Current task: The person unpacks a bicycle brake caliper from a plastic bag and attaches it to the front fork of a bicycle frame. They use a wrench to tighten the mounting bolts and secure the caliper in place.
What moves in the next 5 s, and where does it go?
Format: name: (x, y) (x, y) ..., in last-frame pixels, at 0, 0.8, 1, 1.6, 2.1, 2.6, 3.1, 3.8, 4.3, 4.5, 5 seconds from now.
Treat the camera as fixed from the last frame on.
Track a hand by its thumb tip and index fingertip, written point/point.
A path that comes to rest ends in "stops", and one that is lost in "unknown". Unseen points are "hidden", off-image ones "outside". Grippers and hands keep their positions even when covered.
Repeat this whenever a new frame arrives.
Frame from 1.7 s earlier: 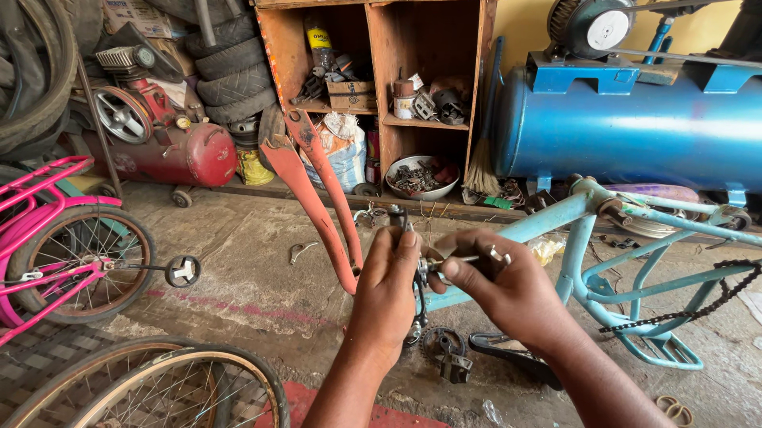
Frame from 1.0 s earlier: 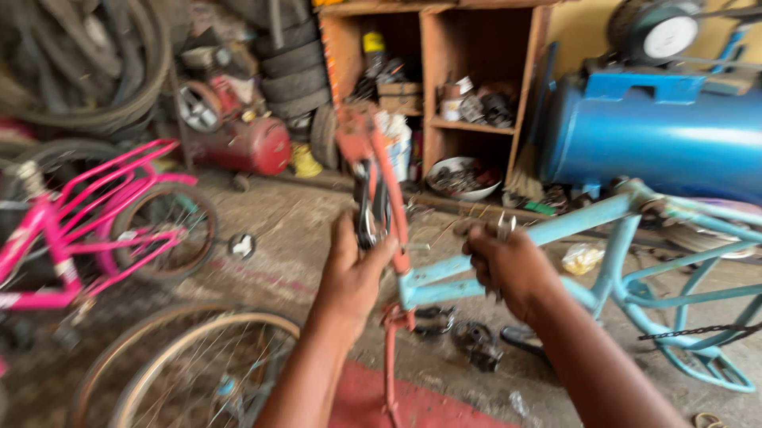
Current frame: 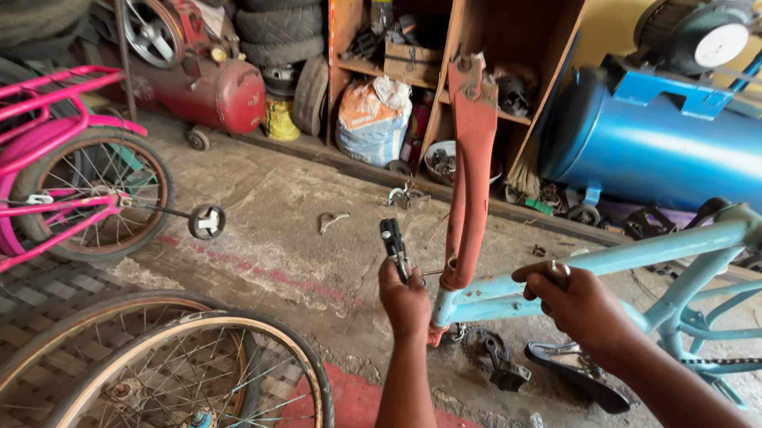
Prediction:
black bicycle brake caliper: (394, 246) (400, 232) (402, 231) (394, 240) (396, 241) (395, 238) (417, 240) (405, 244) (401, 241) (400, 243) (403, 247)
small silver wrench: (557, 273) (553, 263) (558, 265) (544, 268) (555, 250) (563, 260) (556, 266) (486, 268) (465, 276) (462, 274) (491, 283)
orange bicycle front fork: (472, 184) (472, 184) (472, 184) (472, 180) (472, 177) (471, 177) (469, 179) (475, 177) (488, 179) stops
left hand: (416, 260)/(390, 245) (409, 248)/(391, 239) (408, 246)/(390, 238) (402, 254)/(379, 254) (400, 250)/(378, 244) (399, 248)/(378, 242) (430, 268)/(407, 248) (452, 291)/(418, 268) (446, 288)/(415, 260) (445, 290)/(413, 266) (450, 281)/(405, 258)
right hand: (527, 277)/(515, 283) (530, 269)/(520, 268) (534, 272)/(522, 270) (516, 271)/(510, 272) (523, 254)/(515, 257) (532, 262)/(523, 268) (524, 271)/(515, 271) (462, 272)/(455, 264) (444, 276)/(439, 267) (439, 276)/(435, 266) (473, 276)/(466, 273)

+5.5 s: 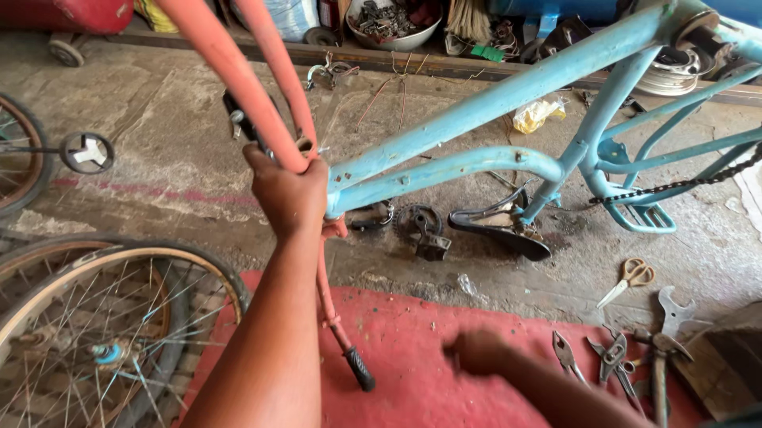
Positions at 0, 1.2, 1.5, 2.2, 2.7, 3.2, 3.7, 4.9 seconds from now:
black bicycle brake caliper: (242, 120) (254, 125) (251, 129) (249, 130) (251, 135) (251, 130) (251, 131) (276, 105)
small silver wrench: hidden (360, 136) (354, 145) (351, 141) (349, 145) (350, 137) (356, 137) (345, 149)
orange bicycle front fork: (256, 65) (245, 40) (245, 46) (242, 42) (243, 41) (243, 36) (243, 36) (249, 26)
left hand: (314, 155)/(267, 143) (317, 154)/(276, 145) (318, 159)/(283, 156) (320, 161)/(284, 154) (320, 162)/(285, 156) (321, 160)/(284, 152) (319, 163)/(285, 152) (316, 158)/(287, 144)
right hand: (444, 367)/(444, 361) (335, 151)/(336, 140) (334, 158)/(332, 149) (331, 158)/(327, 153) (333, 149)/(338, 161) (329, 151)/(328, 142) (334, 152)/(333, 151) (332, 148)/(346, 160)

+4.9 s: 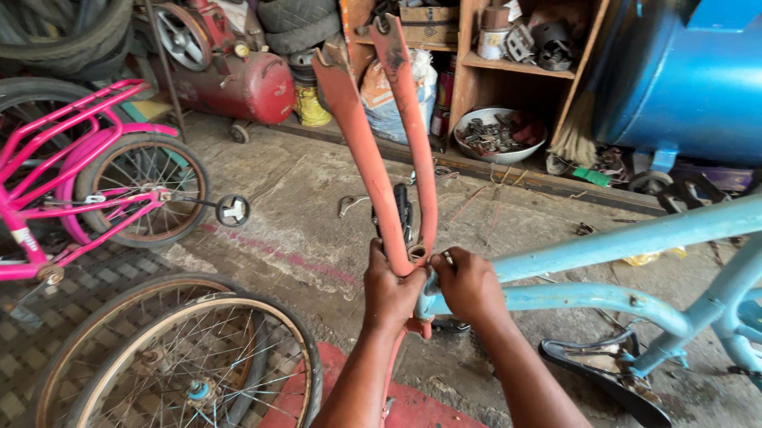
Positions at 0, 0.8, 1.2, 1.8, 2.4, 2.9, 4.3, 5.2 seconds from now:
black bicycle brake caliper: (399, 214) (387, 224) stops
small silver wrench: (448, 258) (471, 262) (463, 265) (483, 257) (449, 277) (479, 239) (503, 216) (462, 252)
orange bicycle front fork: (394, 155) (403, 161) (412, 156) stops
right hand: (437, 256)/(446, 267) (474, 250)/(489, 242) (457, 268)/(468, 258) (492, 250)/(503, 245) (454, 321)/(440, 311) (482, 235)/(490, 219) (492, 217)/(495, 221) (448, 250)/(458, 271)

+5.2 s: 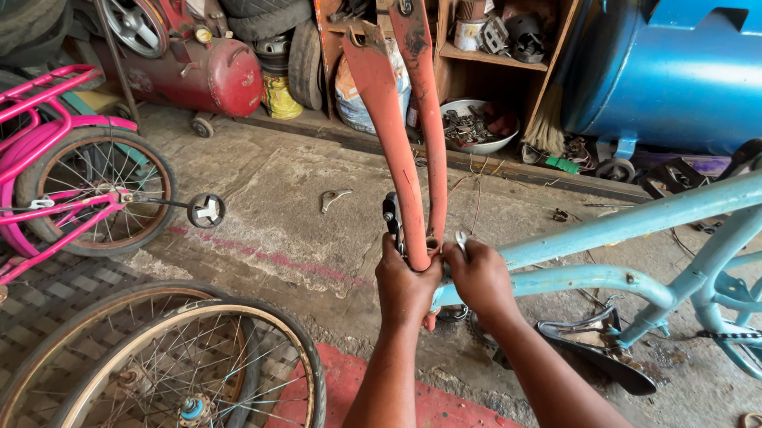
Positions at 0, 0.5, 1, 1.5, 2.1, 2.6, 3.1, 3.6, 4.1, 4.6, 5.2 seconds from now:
small silver wrench: (461, 241) (466, 239) (454, 245) (467, 240) (463, 281) (471, 285) (476, 277) (451, 293) (450, 284) (496, 259) (488, 224)
right hand: (448, 240)/(456, 261) (449, 242)/(459, 258) (447, 244)/(461, 262) (459, 238)/(463, 261) (457, 286)/(467, 275) (459, 278)/(464, 265) (461, 268)/(465, 257) (453, 308)/(449, 290) (459, 300)/(457, 284) (468, 248)/(474, 241) (463, 229)/(467, 234)

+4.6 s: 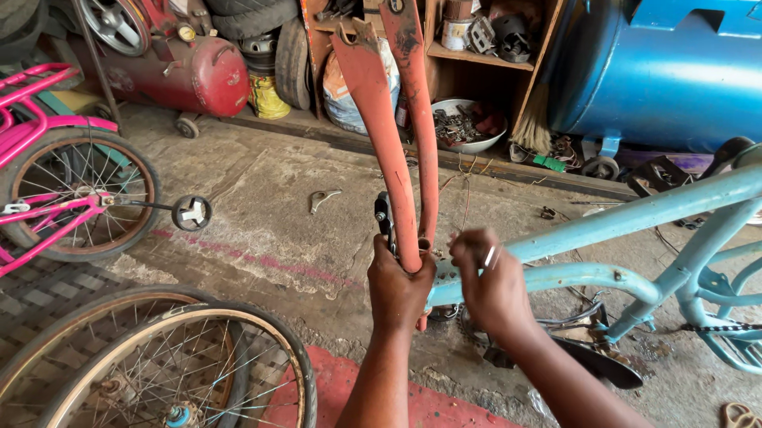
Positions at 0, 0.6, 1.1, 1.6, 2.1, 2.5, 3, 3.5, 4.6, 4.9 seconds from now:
small silver wrench: (486, 257) (478, 223) (453, 290) (495, 235) (471, 223) (456, 290) (465, 214) (466, 272) (466, 214) (469, 284)
right hand: (459, 246)/(464, 240) (454, 227)/(457, 233) (441, 287)/(448, 274) (463, 230)/(468, 229) (455, 224)/(453, 236) (444, 286)/(450, 274) (454, 214)/(451, 236) (445, 265)/(450, 255) (448, 218)/(446, 232) (449, 270)/(456, 260)

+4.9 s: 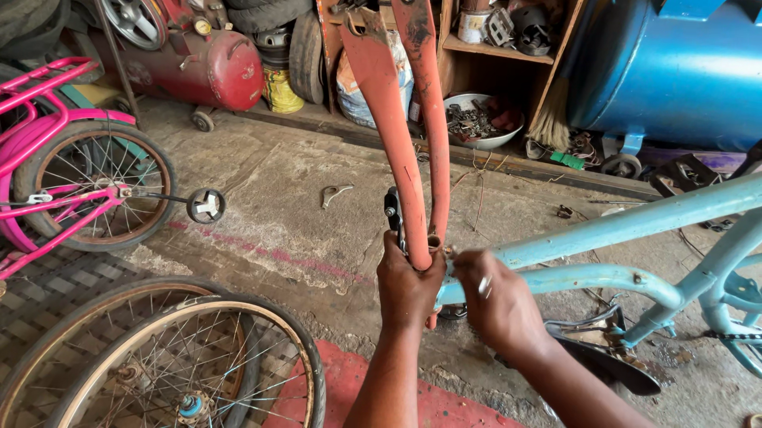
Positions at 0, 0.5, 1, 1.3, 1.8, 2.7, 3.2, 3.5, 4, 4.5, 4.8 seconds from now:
small silver wrench: (481, 283) (506, 210) (480, 216) (504, 234) (483, 211) (481, 264) (503, 209) (475, 259) (497, 229) (473, 271) (458, 273)
left hand: (438, 249)/(414, 238) (440, 251)/(414, 241) (439, 251)/(412, 240) (439, 250)/(414, 237) (441, 252)/(415, 238) (441, 254)/(414, 240) (442, 254)/(415, 240) (443, 254)/(413, 238) (444, 255)/(381, 216) (441, 200)/(413, 194) (447, 199)/(431, 199)
right hand: (461, 268)/(468, 259) (479, 214)/(480, 220) (466, 219)/(463, 234) (478, 235)/(482, 233) (470, 210)/(464, 225) (461, 259)/(468, 250) (478, 215)/(477, 221) (457, 257)/(462, 248) (483, 225)/(477, 233) (465, 274)/(473, 260) (455, 294)/(460, 280)

